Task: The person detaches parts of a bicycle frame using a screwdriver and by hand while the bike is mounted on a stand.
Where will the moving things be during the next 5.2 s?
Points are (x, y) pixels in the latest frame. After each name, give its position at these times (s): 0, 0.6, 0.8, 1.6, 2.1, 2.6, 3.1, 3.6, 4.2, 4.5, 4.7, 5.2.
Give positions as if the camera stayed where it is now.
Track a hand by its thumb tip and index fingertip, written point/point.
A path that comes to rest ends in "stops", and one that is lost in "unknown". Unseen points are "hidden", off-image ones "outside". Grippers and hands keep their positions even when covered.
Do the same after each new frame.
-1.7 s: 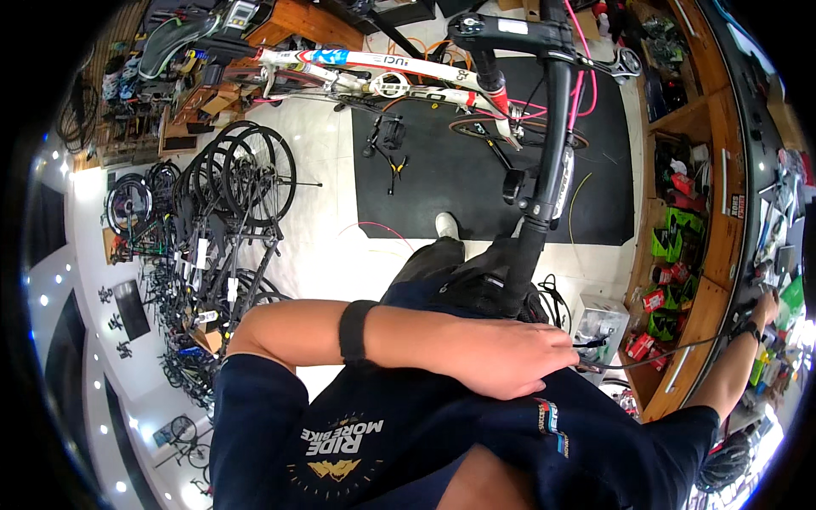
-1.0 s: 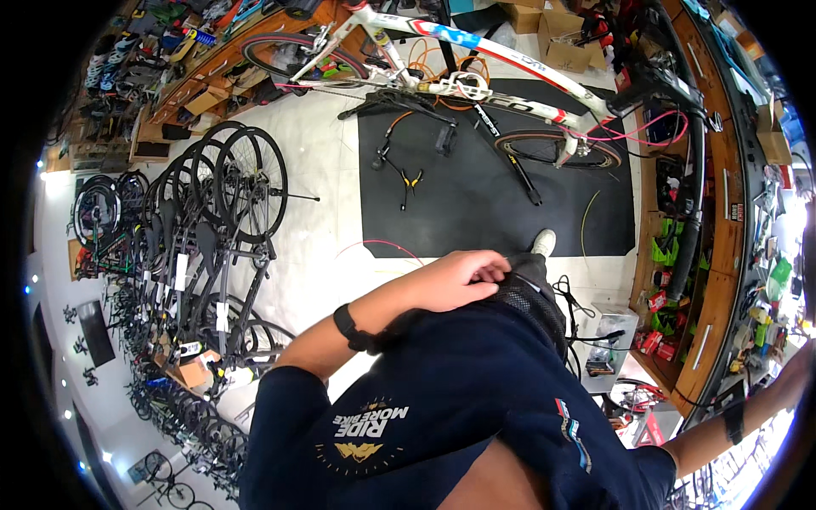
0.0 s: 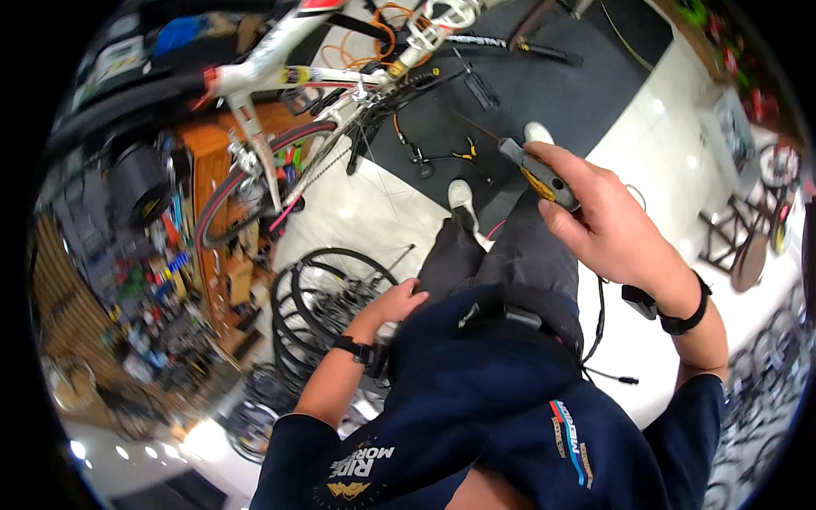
grey and yellow screwdriver: (525, 163) (437, 191) (430, 184) (428, 170) (422, 168) (426, 166) (427, 165) (431, 161) (424, 161) (424, 162) (423, 162) (413, 160)
left hand: (426, 295)/(415, 281) (413, 323)/(409, 287) (412, 326)/(411, 294) (428, 331)/(426, 293) (447, 337)/(443, 320) (439, 330)/(434, 317) (432, 331)/(433, 302) (433, 295)/(431, 276) (372, 82)/(377, 84) (382, 82)/(388, 85) (384, 80)/(389, 90) (385, 79)/(380, 97)
right hand: (554, 205)/(539, 154) (445, 224)/(442, 198) (437, 212)/(438, 186) (433, 195)/(445, 168) (421, 195)/(437, 166) (428, 190)/(434, 165) (443, 189)/(419, 163) (446, 189)/(428, 169) (434, 185)/(431, 155) (433, 184)/(430, 153) (432, 185)/(430, 155) (424, 184)/(419, 163)

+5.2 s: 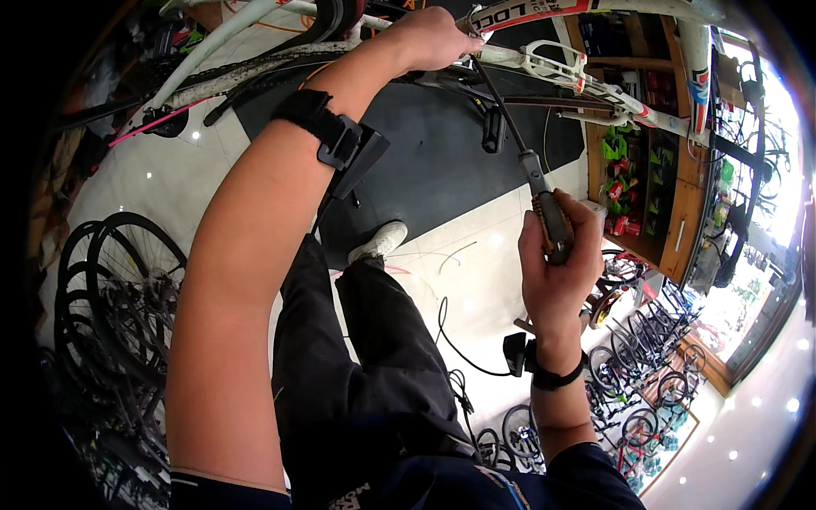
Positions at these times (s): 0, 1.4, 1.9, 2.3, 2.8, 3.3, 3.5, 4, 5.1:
grey and yellow screwdriver: (537, 182) (354, 238) (383, 327) (401, 321) (405, 319) (405, 329) (398, 327) (388, 327) (509, 136)
left hand: (481, 49)/(439, 56) (343, 261)/(326, 248) (397, 346)/(383, 348) (417, 338)/(413, 339) (425, 337)/(415, 341) (430, 342)/(422, 348) (420, 339)/(410, 346) (410, 337)/(402, 345) (506, 151)/(495, 142)
right hand: (528, 218)/(558, 196) (769, 157)/(768, 153) (733, 72)/(727, 48) (726, 56)/(721, 48) (714, 50)/(723, 54) (737, 71)/(729, 55) (739, 69)/(731, 55) (737, 52)/(724, 50) (741, 81)/(738, 67)

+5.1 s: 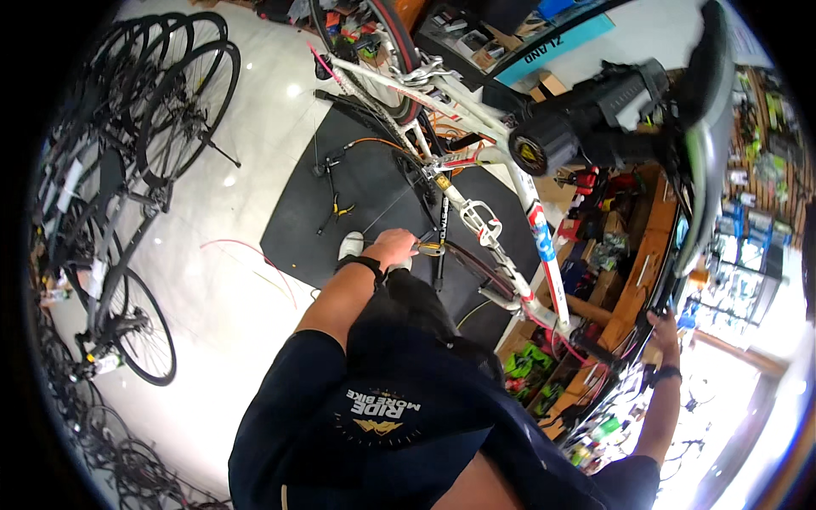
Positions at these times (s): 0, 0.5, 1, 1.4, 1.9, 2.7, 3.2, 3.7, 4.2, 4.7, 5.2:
grey and yellow screwdriver: (421, 247) (420, 259) (355, 176) (390, 208) (390, 217) (395, 220) (387, 217) (343, 157) (414, 266) (372, 246) (411, 230)
black bicycle pedal and crank: (411, 235) (407, 238) (345, 159) (410, 215) (390, 212) (419, 227) (389, 210) (337, 153) (419, 244) (397, 217) (397, 217)
left hand: (411, 253)/(410, 245) (406, 256)/(406, 253) (341, 175)/(341, 175) (390, 220)/(386, 214) (378, 220)/(379, 218) (392, 230)/(393, 225) (375, 217)/(379, 216) (329, 162)/(337, 155) (402, 269)/(406, 259) (379, 258)/(368, 247) (424, 240)/(419, 219)
right hand: (647, 308)/(655, 299) (654, 307)/(659, 298) (655, 315)/(661, 299) (652, 313)/(656, 299) (648, 302)/(651, 300) (653, 306)/(655, 300) (653, 302)/(657, 301) (649, 298)/(655, 303) (644, 291)/(652, 293) (640, 289)/(650, 289) (632, 282)/(643, 288)

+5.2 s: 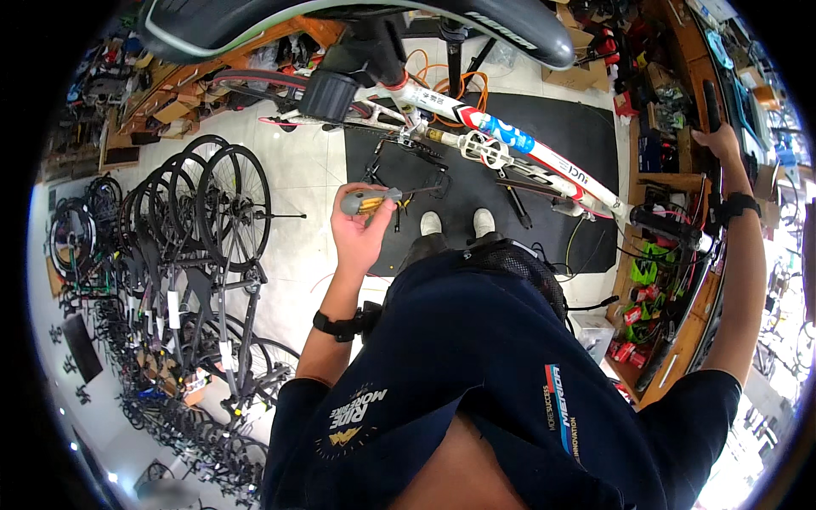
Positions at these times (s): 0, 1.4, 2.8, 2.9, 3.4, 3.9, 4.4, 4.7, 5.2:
grey and yellow screwdriver: (375, 200) (351, 155) hidden hidden (347, 194) (311, 236) (418, 299) (447, 262) (417, 186)
black bicycle pedal and crank: (440, 182) (440, 182) (435, 185) (447, 182) (364, 152) (419, 178) stops
left hand: (391, 202)/(376, 188) (358, 155)/(344, 150) (450, 201)/(454, 193) (451, 198)/(456, 190) (368, 168)/(369, 161) (331, 228)/(318, 218) (430, 310)/(417, 270) (423, 287)/(429, 237) (277, 227)/(278, 213)
right hand: (696, 135)/(713, 138) (692, 123)/(703, 120) (738, 140)/(737, 144) (742, 134)/(736, 149) (737, 139)/(733, 150) (755, 163)/(758, 162) (414, 351)/(422, 263) (435, 270)/(448, 228) (417, 195)/(426, 177)

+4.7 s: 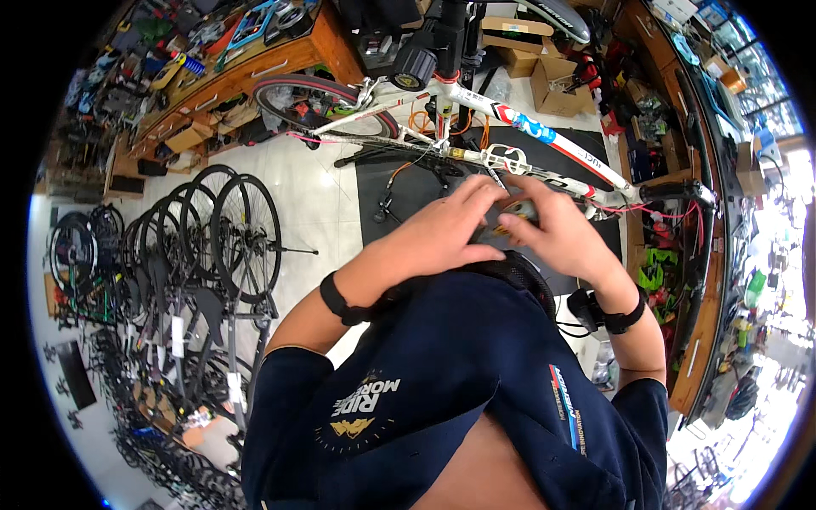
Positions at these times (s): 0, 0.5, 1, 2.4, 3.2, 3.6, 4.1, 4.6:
grey and yellow screwdriver: (513, 217) (462, 174) (481, 221) (431, 216) stops
left hand: (489, 250)/(492, 199) (302, 243)/(302, 231) (281, 211)/(287, 202) (239, 198)/(245, 192) stops
right hand: (507, 220)/(510, 186) (463, 183)/(470, 165) (477, 220)/(488, 217) (427, 221)/(436, 220) (423, 221)/(433, 219) (423, 222)/(433, 220) (434, 230)/(423, 223) (424, 226)/(424, 229)

